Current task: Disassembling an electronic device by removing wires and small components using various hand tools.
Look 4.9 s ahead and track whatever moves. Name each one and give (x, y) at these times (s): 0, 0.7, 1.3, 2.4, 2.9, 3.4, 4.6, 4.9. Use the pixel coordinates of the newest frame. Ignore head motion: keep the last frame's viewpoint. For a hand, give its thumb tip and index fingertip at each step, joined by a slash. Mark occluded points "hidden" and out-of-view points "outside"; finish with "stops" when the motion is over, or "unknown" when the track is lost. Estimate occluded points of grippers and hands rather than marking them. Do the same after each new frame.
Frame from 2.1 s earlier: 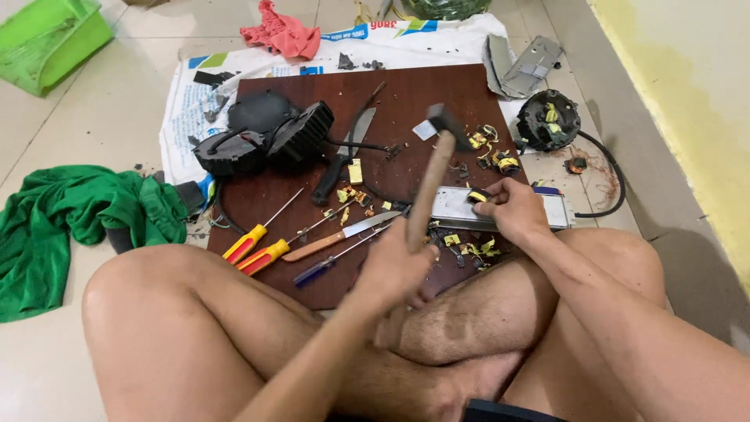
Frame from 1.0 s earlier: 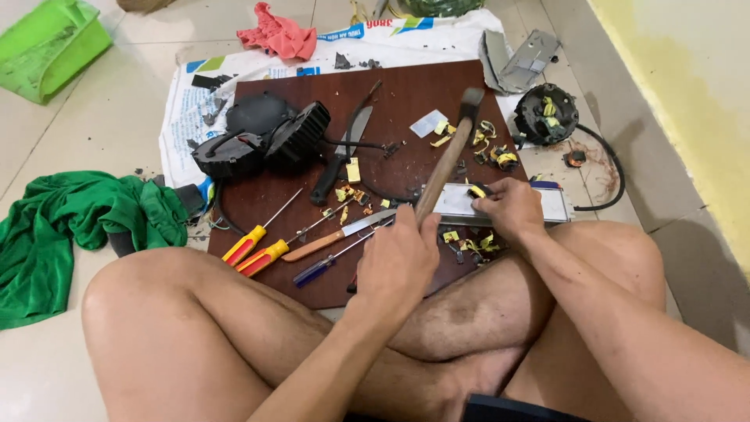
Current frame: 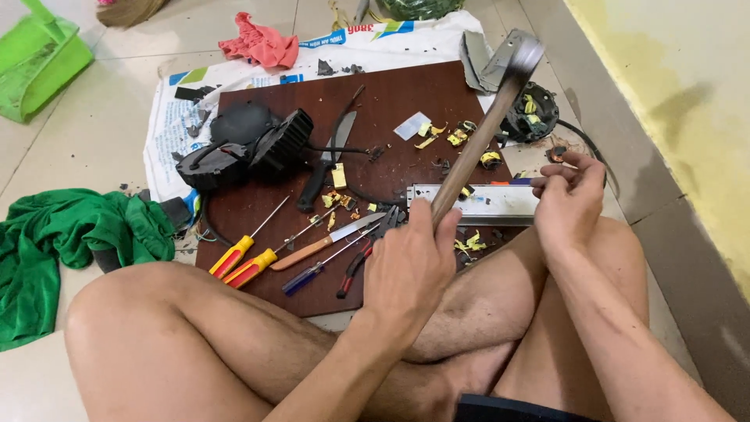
wooden-handled hammer: (457, 178) (441, 167) (425, 210) (417, 199) (342, 203) (338, 225) (336, 231) (336, 231)
small yellow-taped transformer: (465, 192) (465, 192) (453, 191) (316, 322) (316, 322) hidden (444, 205) (451, 209)
left hand: (456, 213)/(430, 232) (441, 206)/(418, 222) (420, 249)/(399, 265) (419, 234)/(398, 249) (343, 221)/(321, 223) (337, 245)/(319, 231) (439, 204)/(431, 200) (456, 208)/(443, 209)
right hand: (557, 184)/(567, 158) (506, 181)/(508, 168) (462, 202)/(471, 188) (515, 179)/(510, 163) (339, 329)/(329, 311) (319, 309)/(327, 308) (457, 194)/(450, 206) (466, 201)/(453, 213)

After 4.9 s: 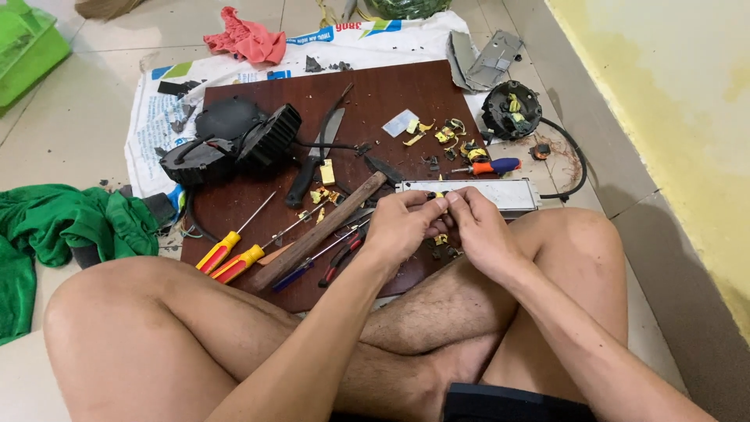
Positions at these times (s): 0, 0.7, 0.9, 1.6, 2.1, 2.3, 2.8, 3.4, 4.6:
small yellow-taped transformer: (441, 202) (433, 196) (430, 200) (393, 178) (439, 206) (452, 194) (479, 170) (441, 155) (441, 155)
left hand: (445, 202)/(432, 203) (433, 198)/(417, 196) (429, 205)/(418, 199) (385, 169)/(398, 172) (426, 200)/(426, 209) (417, 203)/(419, 213) (405, 207)/(408, 215) (424, 172)/(424, 182) (429, 166)/(435, 175)
right hand: (455, 195)/(442, 208) (449, 193)/(439, 206) (445, 201)/(441, 216) (442, 207)/(442, 213) (431, 216)/(433, 199) (451, 194)/(452, 199) (488, 158)/(485, 173) (500, 135)/(497, 137) (553, 92)/(552, 95)

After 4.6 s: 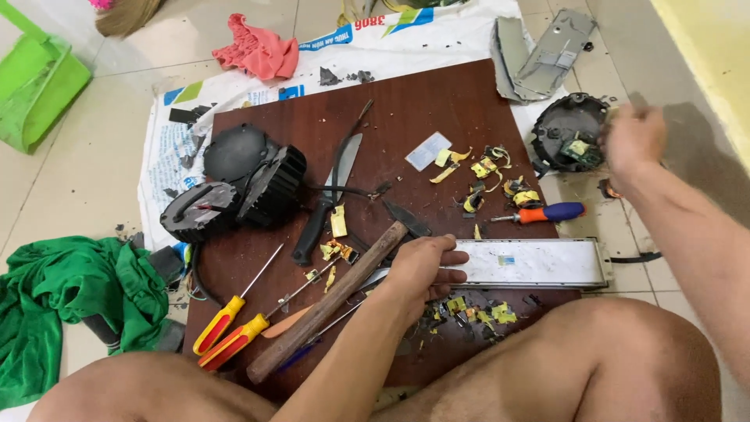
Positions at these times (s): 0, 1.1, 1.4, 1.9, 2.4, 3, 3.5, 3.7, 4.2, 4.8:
small yellow-taped transformer: hidden (478, 275) (457, 284) (473, 277) (476, 285) (474, 301) (467, 316) (476, 312) (483, 307) (474, 282)
left hand: (446, 241)/(455, 244) (438, 289)/(438, 283) (457, 291)/(449, 253) (479, 267)/(469, 257) (481, 271)/(468, 257) (471, 301)/(473, 279) (471, 273)/(480, 285) (475, 275)/(481, 293) (484, 276)/(480, 272) (455, 257)/(470, 257)
right hand: (625, 110)/(624, 111) (486, 278)/(489, 258) (472, 284)/(467, 282) (495, 277)/(494, 281) (492, 288)/(496, 286) (504, 280)/(494, 278) (487, 293)/(492, 253) (468, 313)/(480, 280) (503, 280)/(493, 281) (524, 261)/(517, 254)

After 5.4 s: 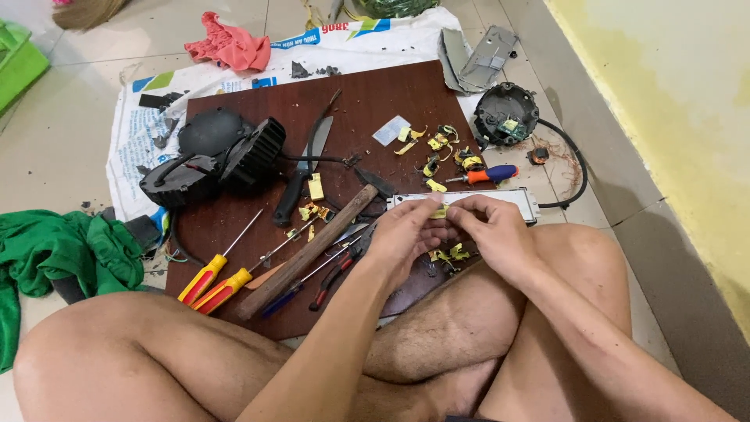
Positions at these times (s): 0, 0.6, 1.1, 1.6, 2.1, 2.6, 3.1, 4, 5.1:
small yellow-taped transformer: (439, 212) (448, 214) (439, 200) (440, 207) (447, 208) (452, 210) (450, 196) (438, 188) (437, 216)
long strip of yellow tape: hidden hidden (471, 199) (476, 205) (471, 207) (466, 209) (480, 198) (471, 202) (479, 213)
left hand: (438, 198)/(435, 205) (454, 200)/(440, 206) (425, 196)/(442, 206) (430, 195)/(433, 204) (444, 215)/(439, 198) (451, 209)/(439, 208) (439, 198)/(443, 201) (431, 178)/(433, 176) (426, 214)/(430, 208)
right hand: (454, 212)/(448, 213) (458, 206)/(454, 209) (490, 200)/(481, 200) (455, 200)/(451, 214) (458, 203)/(453, 209) (475, 207)/(475, 210) (500, 196)/(504, 203) (495, 199)/(498, 204) (453, 212)/(448, 212)

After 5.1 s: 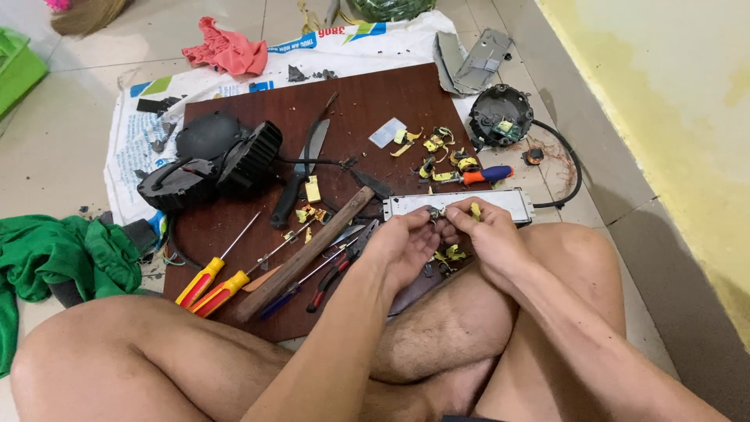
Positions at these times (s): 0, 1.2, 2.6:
left hand: (424, 212)/(427, 207) (422, 202)/(428, 211) (402, 210)/(404, 213)
right hand: (450, 210)/(446, 210) (447, 207)/(444, 207) (426, 213)/(424, 201)

